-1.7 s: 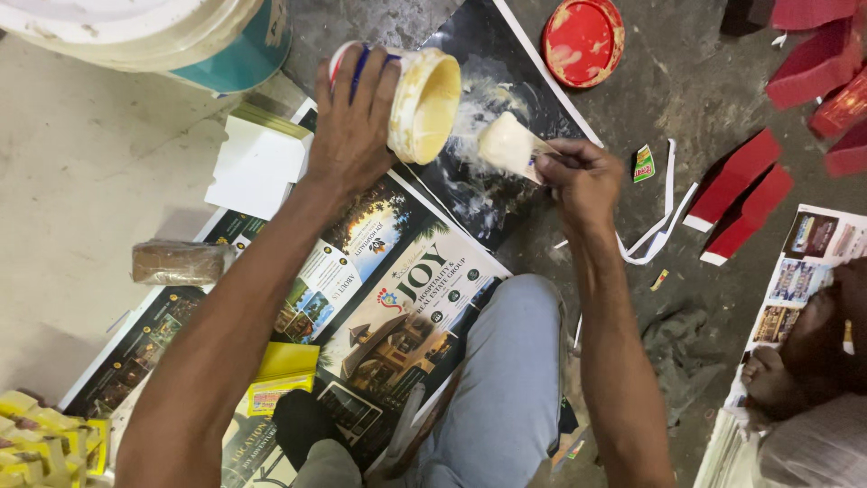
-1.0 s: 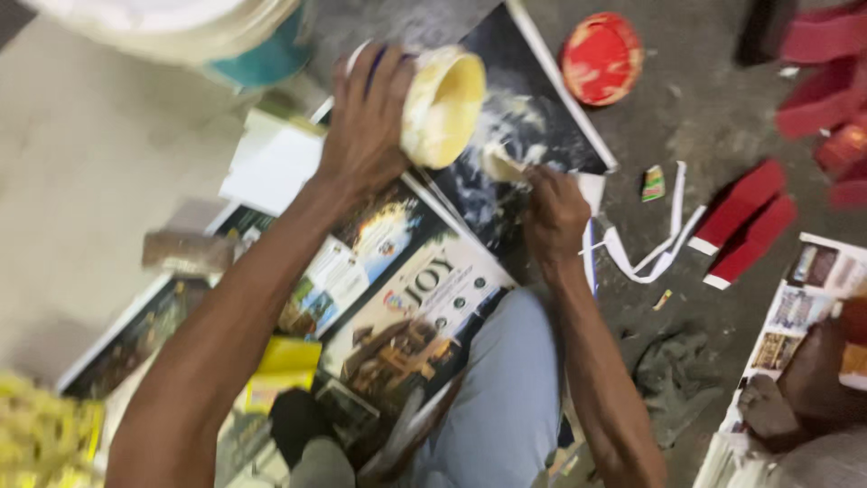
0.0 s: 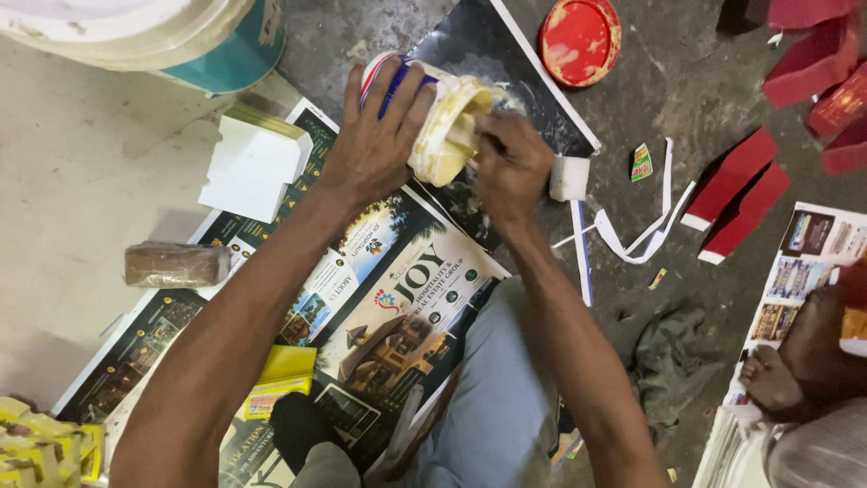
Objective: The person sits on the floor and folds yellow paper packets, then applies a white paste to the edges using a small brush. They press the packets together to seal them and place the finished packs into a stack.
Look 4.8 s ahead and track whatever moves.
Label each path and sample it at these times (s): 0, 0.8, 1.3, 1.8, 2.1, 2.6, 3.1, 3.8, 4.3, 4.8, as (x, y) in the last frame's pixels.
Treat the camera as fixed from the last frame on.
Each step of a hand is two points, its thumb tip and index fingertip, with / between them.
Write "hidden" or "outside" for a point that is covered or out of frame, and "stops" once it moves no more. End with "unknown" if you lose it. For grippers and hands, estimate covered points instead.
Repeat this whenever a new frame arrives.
white plastic paste tub: (423, 115) (430, 102) (398, 82) (399, 86) (398, 83) (394, 84) (394, 84) (441, 105) (426, 70) (440, 91)
paste-covered scraper card: (467, 129) (478, 143) (526, 133) (514, 149) (495, 154) (510, 151) (515, 165) (509, 120) (481, 153) (535, 105)
left hand: (418, 145)/(426, 85) (415, 125)/(434, 68) (416, 138)/(369, 45) (411, 141)/(359, 50) (417, 139)/(353, 34) (419, 146)/(346, 48) (417, 141)/(350, 43) (445, 163)/(405, 59) (441, 131)/(382, 23) (446, 151)/(400, 45)
right hand: (489, 132)/(483, 120) (500, 147)/(502, 135) (556, 145)/(560, 135) (546, 158)/(542, 148) (534, 173)/(523, 159) (544, 174)/(534, 155) (546, 184)/(540, 168) (542, 136)/(544, 128) (517, 178)/(500, 165) (553, 122)/(560, 109)

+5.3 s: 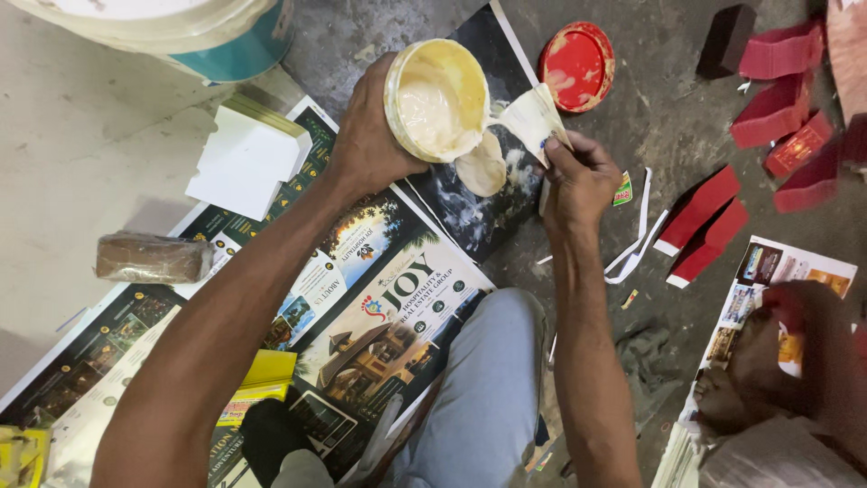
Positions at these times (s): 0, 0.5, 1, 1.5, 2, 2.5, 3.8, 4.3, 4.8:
white plastic paste tub: (433, 102) (435, 84) (407, 55) (397, 53) (393, 55) (393, 52) (391, 19) hidden hidden
red round lid: (577, 66) (577, 66) (580, 62) (580, 65) (425, 31) (409, 40) (411, 4) hidden hidden
paste-covered scraper card: (536, 123) (523, 102) (498, 96) stops
bunch of yellow and white paper packets: (260, 385) (260, 385) (260, 385) (260, 385) (260, 385) (260, 385) (260, 385) (260, 361) (256, 352)
left hand: (431, 162)/(400, 55) (442, 149)/(399, 41) (431, 113)/(365, 5) (427, 112)/(353, 0) (436, 106)/outside (426, 87)/outside (249, 252)/(234, 217) (255, 357)/(225, 340) (241, 320)/(228, 312)
right hand: (552, 141)/(559, 132) (548, 113)/(553, 108) (545, 56)/(550, 22) (554, 21)/outside (424, 72)/(476, 67) (391, 107)/(394, 61) unknown

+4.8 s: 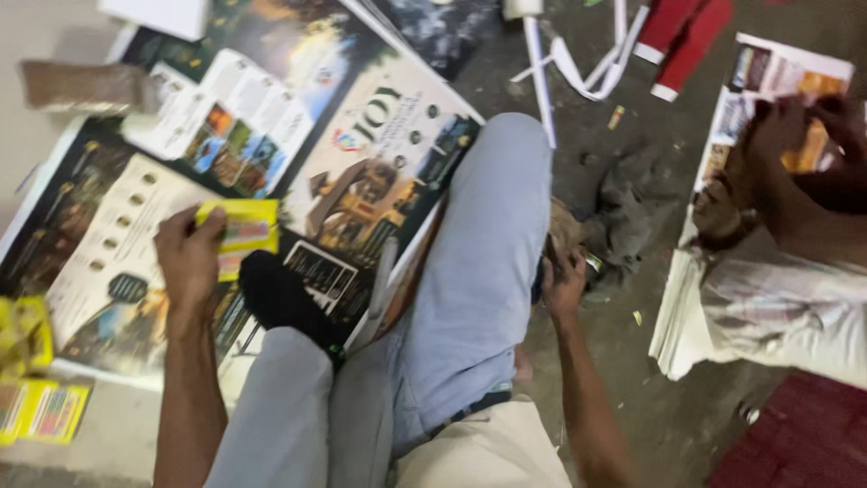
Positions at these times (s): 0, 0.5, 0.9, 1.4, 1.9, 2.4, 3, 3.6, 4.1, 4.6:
bunch of yellow and white paper packets: (240, 236) (216, 239) (282, 200) (320, 221) (306, 177) (307, 175) (289, 168) (304, 170) (301, 179) (287, 174)
left hand: (219, 212)/(204, 210) (200, 218)/(179, 210) (270, 222)/(247, 194) (284, 247)/(274, 176) (290, 216)/(266, 159) (288, 201)/(280, 160) (286, 193)/(228, 139) (291, 186)/(256, 159) (281, 187)/(261, 163) (290, 186)/(255, 150)
right hand: (545, 258)/(555, 235) (546, 261)/(550, 247) (547, 202)/(548, 186) (340, 198)/(326, 174) (342, 178)/(339, 155) (337, 175)/(324, 124) (342, 163)/(320, 121) (335, 151)/(323, 125) (330, 152)/(325, 141) (319, 146)/(314, 129)

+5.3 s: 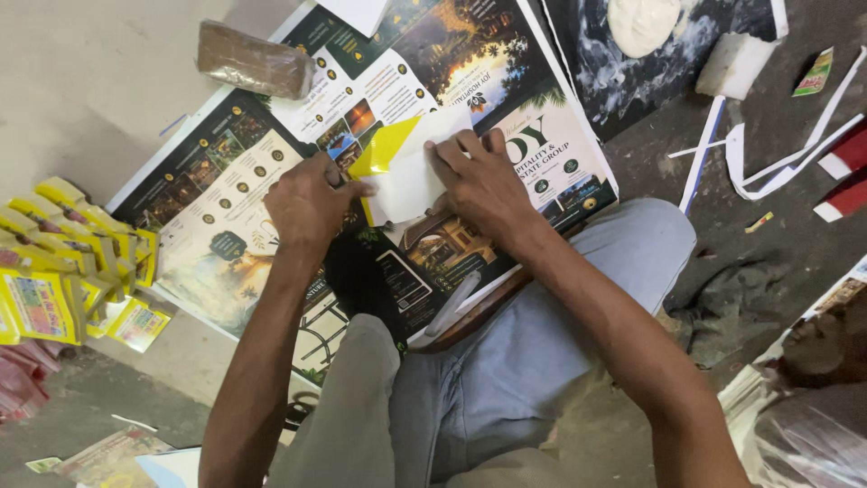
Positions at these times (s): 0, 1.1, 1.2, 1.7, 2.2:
bunch of yellow and white paper packets: (412, 167) (423, 148) (422, 148) (409, 148) (418, 149)
gray flat creasing stick: (452, 304) (436, 320) (425, 291) (433, 147) (394, 204)
left hand: (376, 189)/(335, 177) (427, 212)/(447, 162) (419, 203)/(445, 161) (404, 215)/(414, 178) (403, 215)/(420, 171)
right hand: (441, 204)/(434, 144) (442, 319)/(428, 302) (426, 309)/(427, 287) (392, 199)/(399, 192) (380, 231)/(390, 229)

